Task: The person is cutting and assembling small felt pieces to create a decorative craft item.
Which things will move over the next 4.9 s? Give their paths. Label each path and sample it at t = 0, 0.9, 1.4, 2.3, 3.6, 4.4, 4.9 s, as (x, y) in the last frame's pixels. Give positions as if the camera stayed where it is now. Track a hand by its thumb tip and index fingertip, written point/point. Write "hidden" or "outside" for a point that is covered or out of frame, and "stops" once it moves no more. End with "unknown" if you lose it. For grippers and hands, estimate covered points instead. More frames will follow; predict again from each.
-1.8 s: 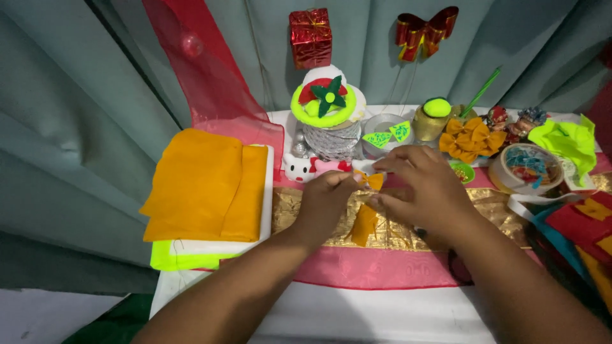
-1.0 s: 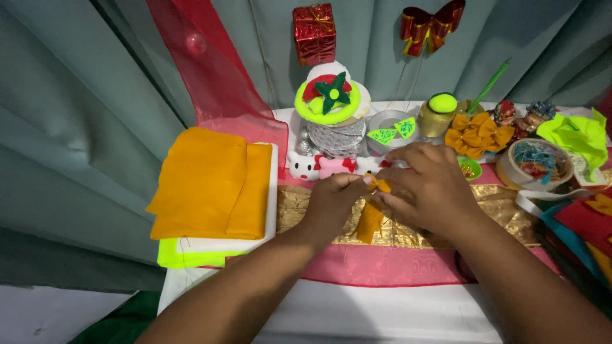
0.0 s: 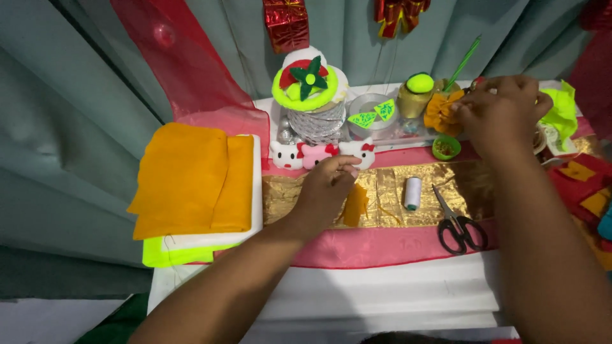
orange felt strip: (354, 206) (359, 195) (364, 191) (365, 190) (374, 185) (371, 186) (365, 174)
left hand: (350, 176)/(361, 163) (345, 199)/(348, 207) (367, 187)/(362, 180) (361, 187)/(363, 164) (366, 195)/(378, 168) (361, 191)/(374, 167) (354, 178)/(364, 160)
right hand: (453, 104)/(461, 103) (399, 159)/(392, 163) (371, 185)/(368, 168) (392, 166)/(390, 171) (396, 165)/(395, 157) (382, 178)/(378, 175) (390, 173)/(379, 162)

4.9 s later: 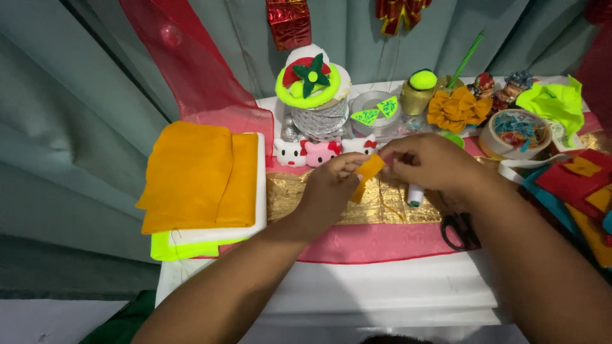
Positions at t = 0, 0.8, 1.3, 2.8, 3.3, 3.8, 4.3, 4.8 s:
orange felt strip: (368, 170) (368, 173) (371, 172) (341, 130) (344, 134) (346, 135) (355, 146) (361, 165)
jagged orange felt scrap: (358, 193) (358, 193) (358, 193) (358, 193) (357, 193) (357, 193) (392, 196) (394, 196)
left hand: (357, 174)/(367, 156) (360, 176)/(359, 139) (362, 179)/(365, 146) (340, 156)/(336, 125) (338, 157)/(339, 127) (340, 158)/(344, 128) (347, 163)/(356, 139) (352, 169)/(368, 160)
right hand: (393, 169)/(382, 159) (414, 142)/(408, 143) (398, 160)/(393, 154) (373, 180)/(363, 166) (346, 222)/(341, 212) (354, 206)/(353, 186) (392, 185)/(382, 180) (450, 235)/(464, 228)

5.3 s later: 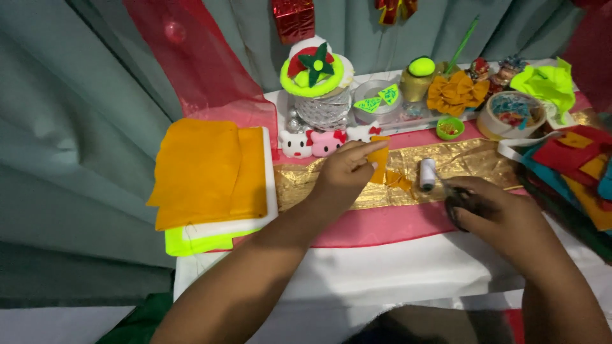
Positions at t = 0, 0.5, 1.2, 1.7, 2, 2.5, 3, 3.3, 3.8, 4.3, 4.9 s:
black-handled scissors: (456, 196) (437, 169) (428, 156) (423, 156) (426, 159) (432, 157) (433, 158) (432, 158) (443, 161) (419, 127) (407, 124)
left hand: (368, 166)/(385, 142) (375, 175)/(392, 147) (375, 172)/(392, 140) (375, 172)/(394, 140) (374, 173)/(394, 142) (376, 176)/(395, 144) (378, 174)/(394, 144) (378, 174)/(395, 144) (375, 167)/(382, 140) (369, 165)/(371, 125) (377, 171)/(382, 134)
right hand: (457, 216)/(450, 184) (446, 181)/(417, 173) (430, 181)/(405, 166) (429, 182)/(404, 168) (431, 176)/(407, 167) (432, 183)/(403, 171) (432, 182)/(404, 169) (434, 180)/(405, 169) (445, 181)/(419, 173) (403, 159)/(415, 118) (392, 161)/(403, 123)

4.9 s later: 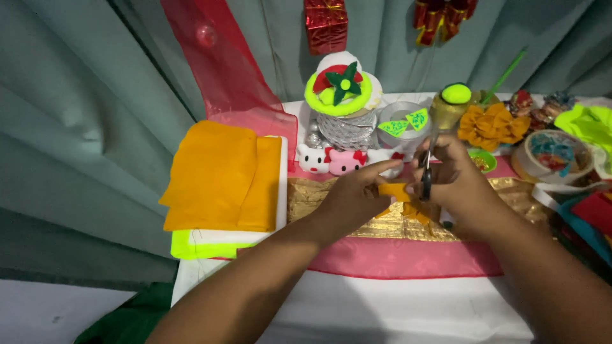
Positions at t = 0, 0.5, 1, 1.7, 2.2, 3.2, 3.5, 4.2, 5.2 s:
orange felt strip: (395, 191) (393, 179) (383, 171) (366, 157) (369, 158) (396, 193) (392, 188) (415, 180) (390, 186)
black-handled scissors: (427, 170) (420, 171) (460, 154) (412, 182) (405, 189) (421, 177) (413, 177) (436, 166) (428, 170)
left hand: (391, 200)/(401, 161) (387, 179)/(393, 155) (382, 174)/(378, 172) (369, 159)/(368, 140) (364, 156)/(365, 134) (398, 199)/(401, 182) (397, 200)/(402, 173) (403, 215)/(407, 183) (382, 184)/(389, 186)
right hand: (409, 191)/(426, 151) (412, 190)/(419, 156) (447, 171)/(467, 127) (392, 196)/(402, 169) (380, 202)/(388, 180) (400, 186)/(406, 164) (401, 191)/(400, 179) (427, 177)/(434, 158) (411, 183)/(421, 157)

